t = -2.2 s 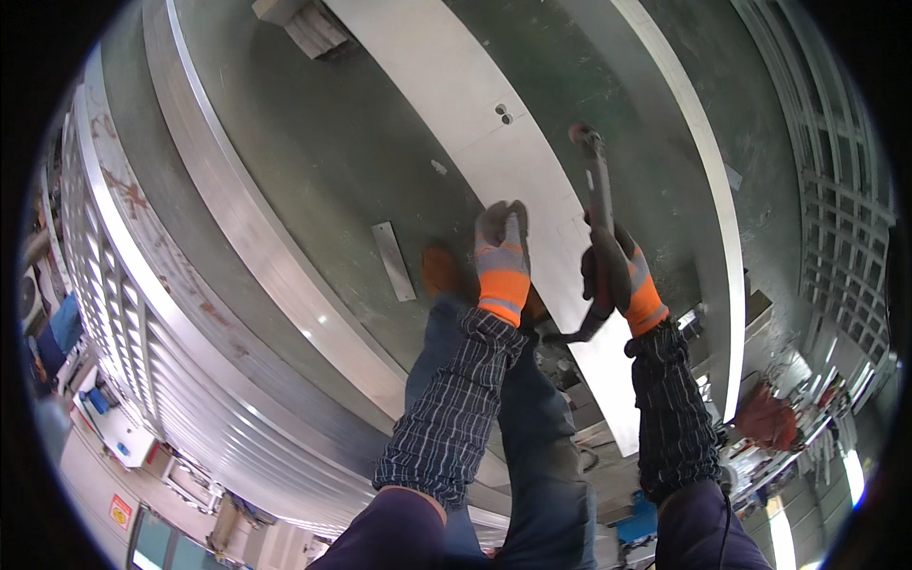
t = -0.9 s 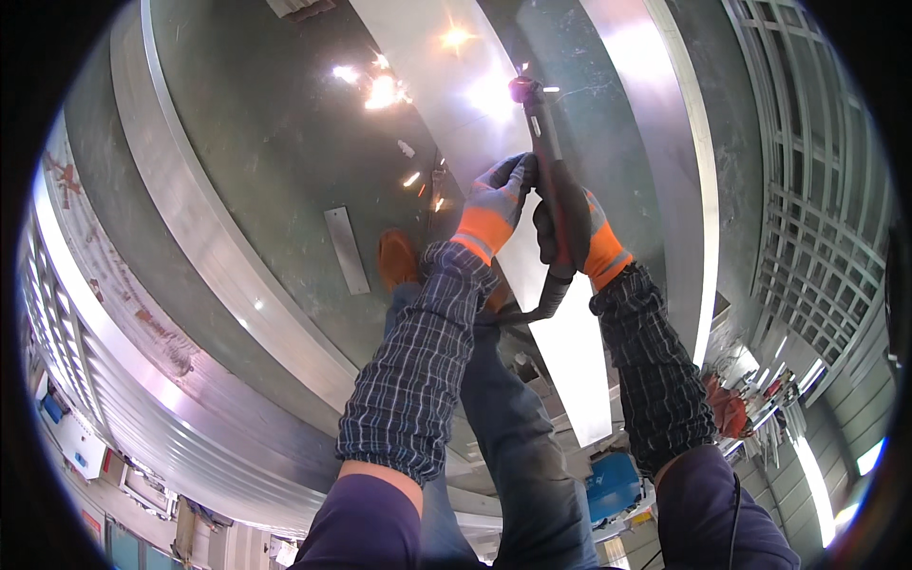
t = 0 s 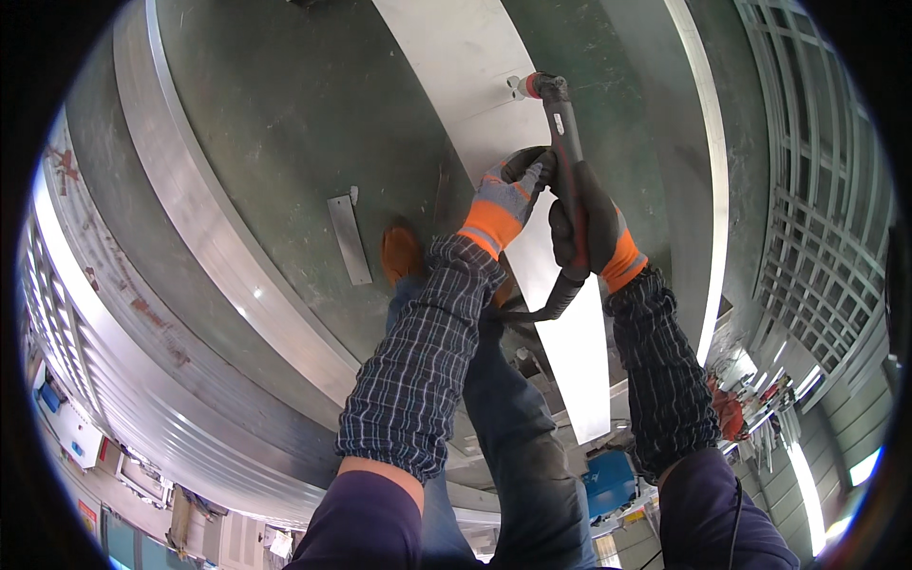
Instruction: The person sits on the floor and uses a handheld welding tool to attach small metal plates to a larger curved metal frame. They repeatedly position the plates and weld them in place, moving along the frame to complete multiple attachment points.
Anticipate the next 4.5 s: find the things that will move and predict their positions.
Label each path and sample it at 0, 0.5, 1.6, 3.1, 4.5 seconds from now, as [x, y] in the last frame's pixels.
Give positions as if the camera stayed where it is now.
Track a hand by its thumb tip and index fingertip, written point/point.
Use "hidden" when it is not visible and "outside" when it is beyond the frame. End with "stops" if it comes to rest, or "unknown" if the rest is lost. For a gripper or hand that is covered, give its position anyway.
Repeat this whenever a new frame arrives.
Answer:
red and black plasma torch: [567, 164] [562, 160] [580, 176] [649, 371] [680, 278]
left hand: [543, 173]/[552, 153] [542, 159]/[546, 153] [531, 187]/[533, 168] [491, 278]/[477, 260] [520, 204]/[506, 176]
right hand: [583, 167]/[549, 193] [576, 162]/[543, 189] [597, 182]/[557, 201] [651, 388]/[629, 375] [688, 300]/[655, 300]

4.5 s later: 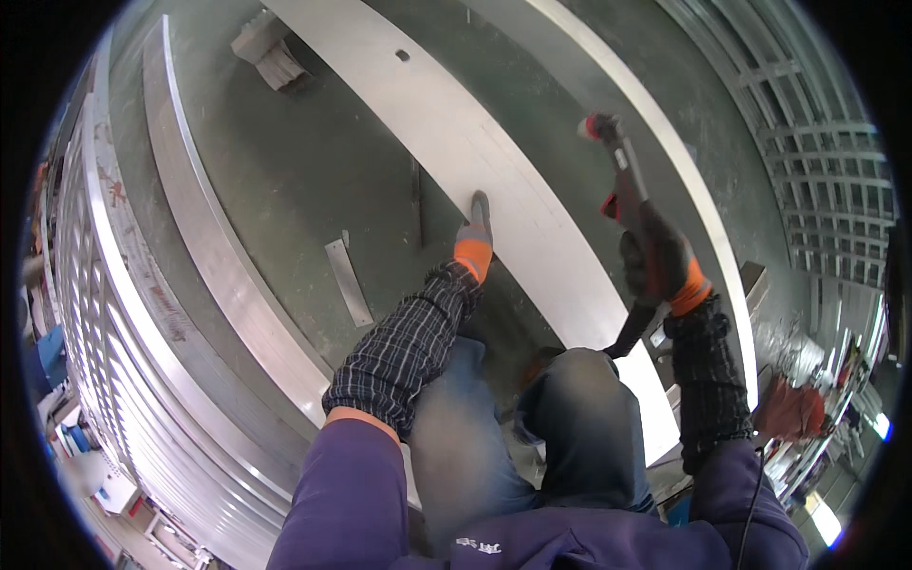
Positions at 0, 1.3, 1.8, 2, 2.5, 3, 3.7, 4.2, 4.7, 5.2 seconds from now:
red and black plasma torch: [631, 192] [653, 164] [549, 157] [544, 157] [543, 156] [542, 155] [536, 160] [534, 159] [601, 174] [613, 195]
small rectangular metal plate: [348, 282] [348, 282] [348, 282] [348, 282] [348, 282] [348, 282] [348, 282] [348, 282] [348, 282] [332, 295]
left hand: [488, 220]/[471, 201] [475, 206]/[455, 227] [566, 233]/[545, 203] [576, 235]/[551, 208] [577, 231]/[551, 212] [577, 231]/[550, 213] [566, 238]/[545, 224] [375, 243]/[374, 249] [394, 243]/[366, 242] [360, 305]/[340, 308]
right hand: [651, 208]/[623, 234] [677, 162]/[637, 177] [559, 141]/[540, 171] [553, 141]/[534, 169] [550, 140]/[534, 166] [551, 140]/[536, 166] [537, 149]/[536, 175] [535, 151]/[534, 174] [628, 169]/[619, 210] [637, 195]/[614, 212]

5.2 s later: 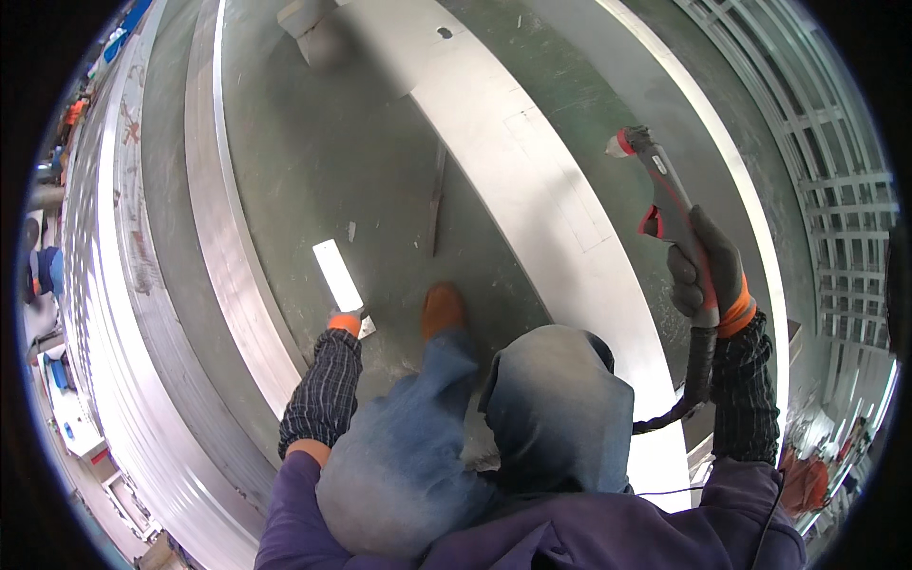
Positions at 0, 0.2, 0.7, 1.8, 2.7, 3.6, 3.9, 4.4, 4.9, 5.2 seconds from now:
red and black plasma torch: [674, 211] [676, 225] [652, 242] [656, 240] [661, 241] [662, 241] [660, 241] [650, 244] [648, 257] [647, 260]
small rectangular metal plate: [342, 286] [369, 247] [576, 176] [793, 320] [797, 256] [787, 237] [789, 247] [744, 262] [734, 261] [729, 259]
left hand: [371, 305]/[349, 304] [381, 261]/[366, 257] [475, 174]/[441, 157] [537, 202]/[516, 211] [536, 238]/[497, 151] [545, 235]/[503, 151] [547, 239]/[500, 149] [544, 233]/[499, 144] unknown
right hand: [701, 212]/[672, 233] [696, 223]/[666, 239] [672, 241]/[633, 249] [680, 242]/[629, 238] [683, 246]/[641, 244] [683, 248]/[642, 243] [681, 248]/[640, 248] [675, 242]/[635, 248] [670, 256]/[632, 256] [670, 259]/[630, 261]

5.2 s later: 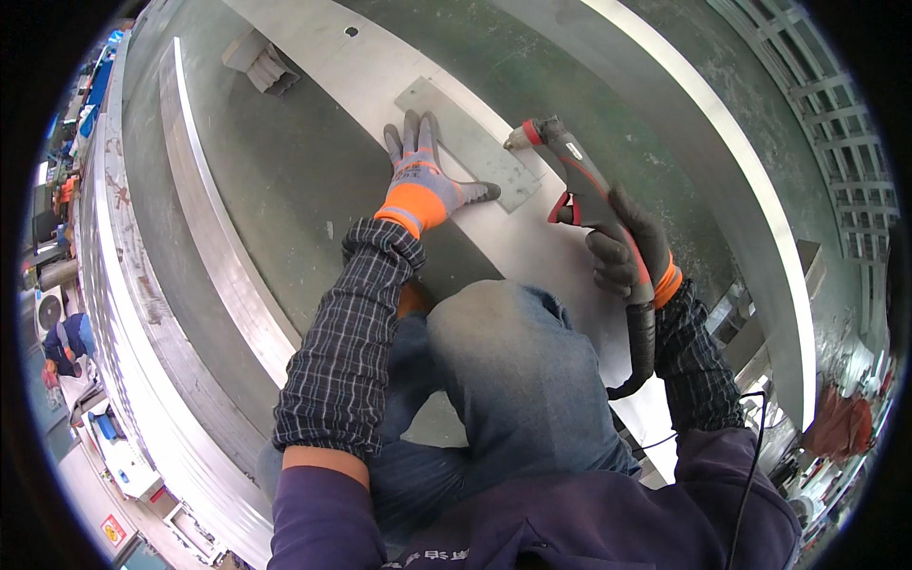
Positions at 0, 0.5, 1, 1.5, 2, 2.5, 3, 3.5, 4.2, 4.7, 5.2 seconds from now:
red and black plasma torch: [594, 195] [595, 199] [606, 188] [523, 68] [498, 90] [489, 96] [488, 99] [492, 103] [506, 112] [515, 122] [528, 127]
right hand: [622, 189]/[574, 200] [625, 193]/[570, 212] [639, 177]/[593, 188] [548, 37]/[527, 73] [480, 69]/[488, 107] [471, 75]/[484, 110] [471, 79]/[485, 114] [477, 85]/[491, 118] [498, 97]/[509, 130] [510, 103]/[515, 138] [528, 105]/[529, 143]

